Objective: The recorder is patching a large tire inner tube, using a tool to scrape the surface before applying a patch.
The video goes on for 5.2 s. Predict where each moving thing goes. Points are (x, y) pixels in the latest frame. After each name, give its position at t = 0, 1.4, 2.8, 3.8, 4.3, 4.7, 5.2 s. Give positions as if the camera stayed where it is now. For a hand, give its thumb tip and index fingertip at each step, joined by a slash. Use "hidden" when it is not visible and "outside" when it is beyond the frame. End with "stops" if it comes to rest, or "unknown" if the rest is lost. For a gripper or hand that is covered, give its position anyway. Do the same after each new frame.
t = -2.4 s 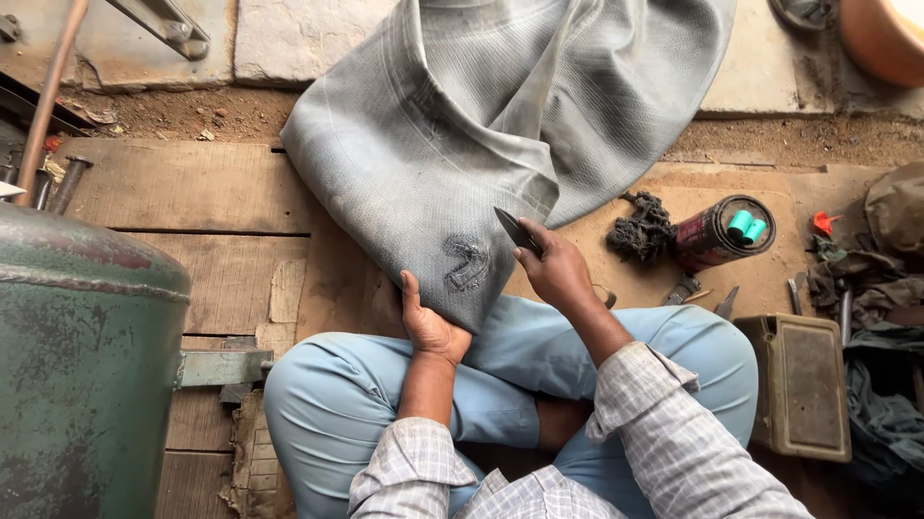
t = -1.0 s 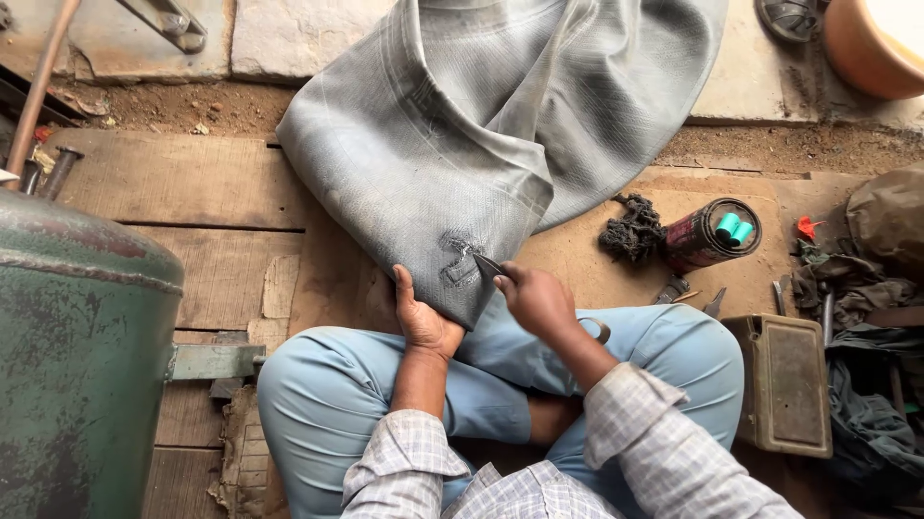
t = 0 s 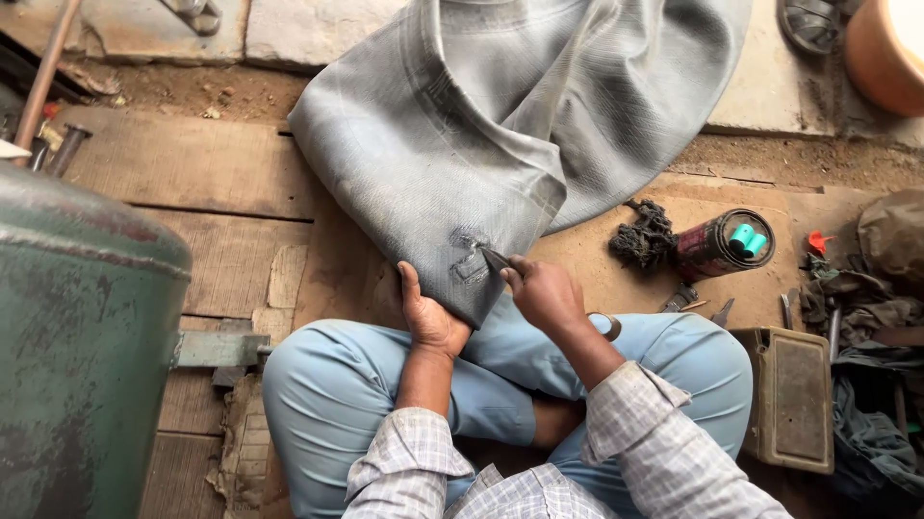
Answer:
brass-handled scissors: (546, 293) (535, 320) (533, 318) (531, 327) (540, 312) (532, 318) (535, 318)
left hand: (397, 264)/(436, 238) (417, 266)/(441, 250) stops
right hand: (504, 272)/(509, 259) (490, 312)/(493, 283) (499, 308)/(498, 281) (486, 325)/(485, 295) (497, 301)/(498, 272) (489, 319)/(483, 291) (491, 315)/(484, 290)

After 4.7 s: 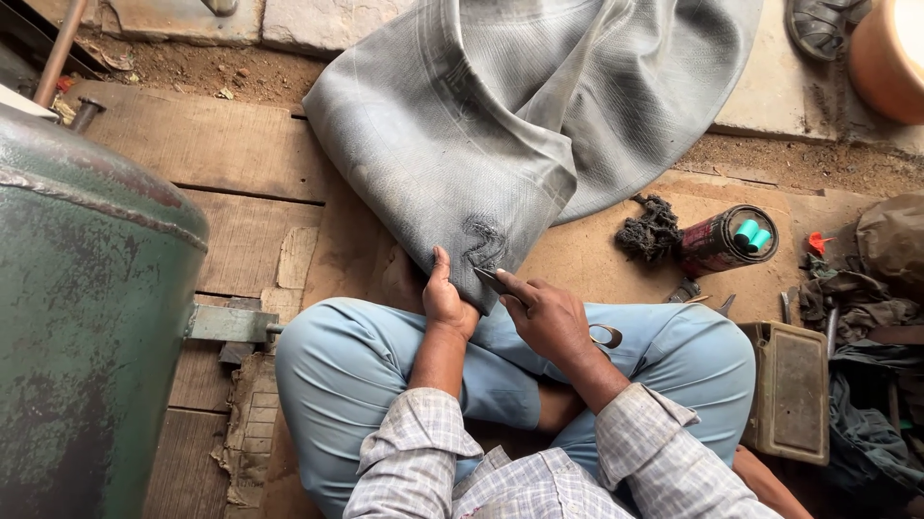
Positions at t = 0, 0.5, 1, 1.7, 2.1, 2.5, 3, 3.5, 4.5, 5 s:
brass-handled scissors: (544, 303) (547, 303) (548, 295) (539, 294) (534, 301) (567, 291) (579, 258) (547, 262) stops
left hand: (435, 246)/(459, 235) (435, 248)/(459, 235) (436, 248)/(458, 236) (434, 246)/(455, 235) (443, 244)/(463, 236) (468, 258)/(469, 249) (463, 262)/(460, 262) (460, 261)/(447, 255) (480, 280)/(448, 216) (480, 290)/(440, 225)
right hand: (502, 301)/(497, 273) (503, 298)/(498, 273) (505, 289)/(500, 262) (499, 286)/(499, 259) (490, 288)/(490, 259) (536, 271)/(541, 250) (543, 242)/(551, 230) (499, 250)/(510, 252) (493, 259)/(505, 261) (493, 250)/(508, 254)

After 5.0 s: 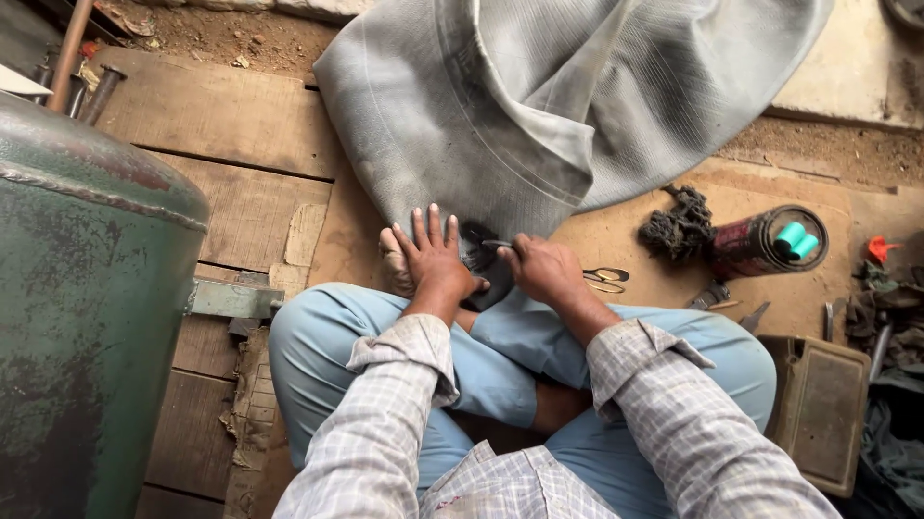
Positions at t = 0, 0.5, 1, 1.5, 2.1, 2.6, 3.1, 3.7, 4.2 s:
left hand: (487, 287)/(451, 215) (495, 278)/(451, 213) (497, 278)/(455, 209) (498, 283)/(477, 211) (496, 281)/(461, 211) (500, 281)/(452, 214) stops

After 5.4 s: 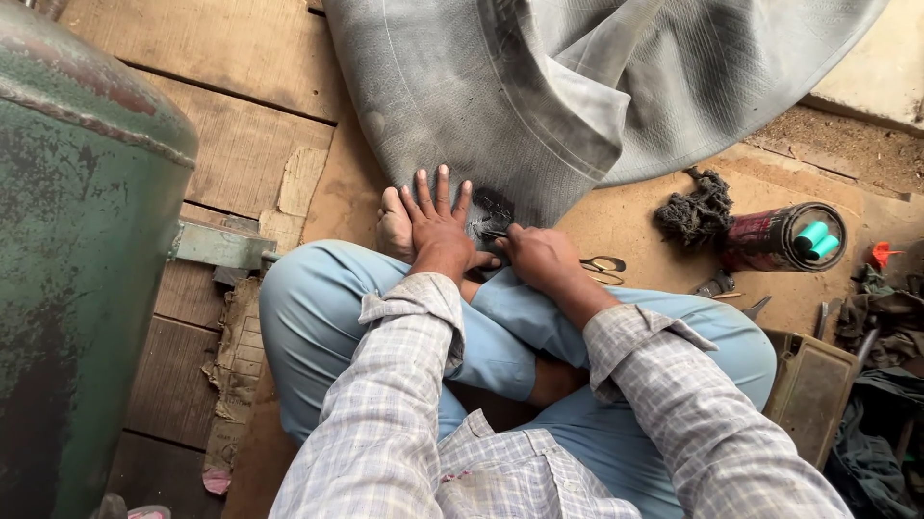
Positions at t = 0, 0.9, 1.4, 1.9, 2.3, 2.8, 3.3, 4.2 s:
brass-handled scissors: (552, 252) (541, 263) (540, 255) (543, 252) (546, 251) (547, 249) (548, 233) (551, 235)

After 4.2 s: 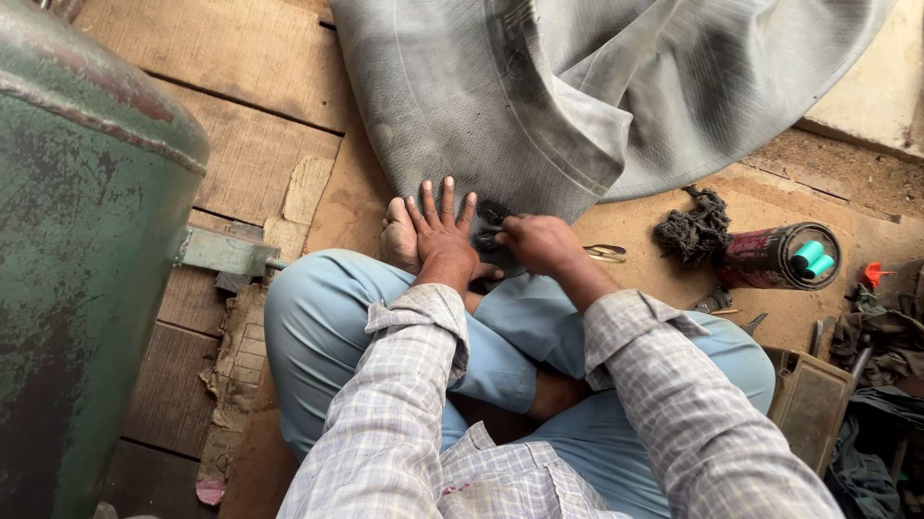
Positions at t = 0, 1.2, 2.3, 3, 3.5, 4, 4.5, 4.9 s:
right hand: (502, 241)/(512, 238) (503, 243)/(514, 242) (501, 258)/(515, 256) (497, 253)/(511, 253) (506, 250)/(517, 251) stops

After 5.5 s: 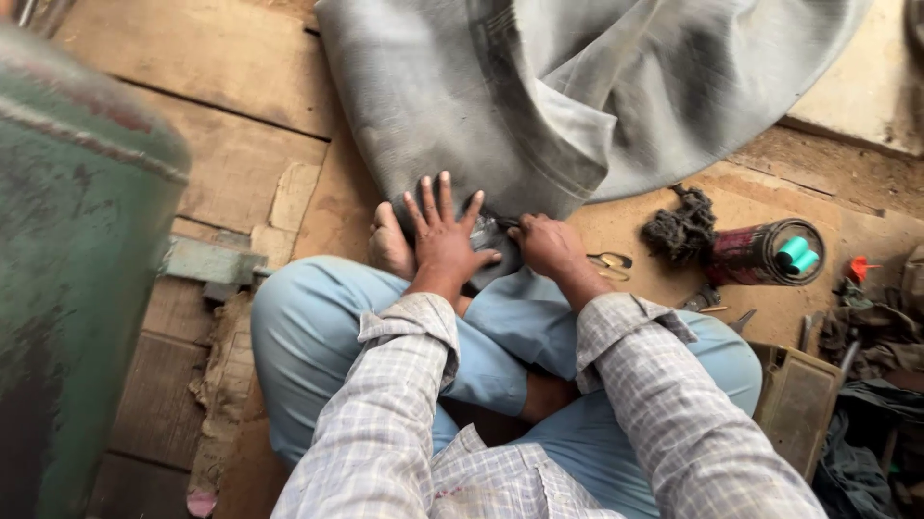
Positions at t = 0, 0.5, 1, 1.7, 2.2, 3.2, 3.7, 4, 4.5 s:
brass-handled scissors: (560, 244) (558, 248) (559, 251) (566, 251) (556, 253) (556, 220) (560, 207) (560, 208) (561, 219)
right hand: (514, 230)/(528, 230) (511, 235)/(521, 231) (515, 235)/(521, 227) (519, 236)/(528, 230) (511, 235)/(521, 232) (517, 227)/(508, 219) stops

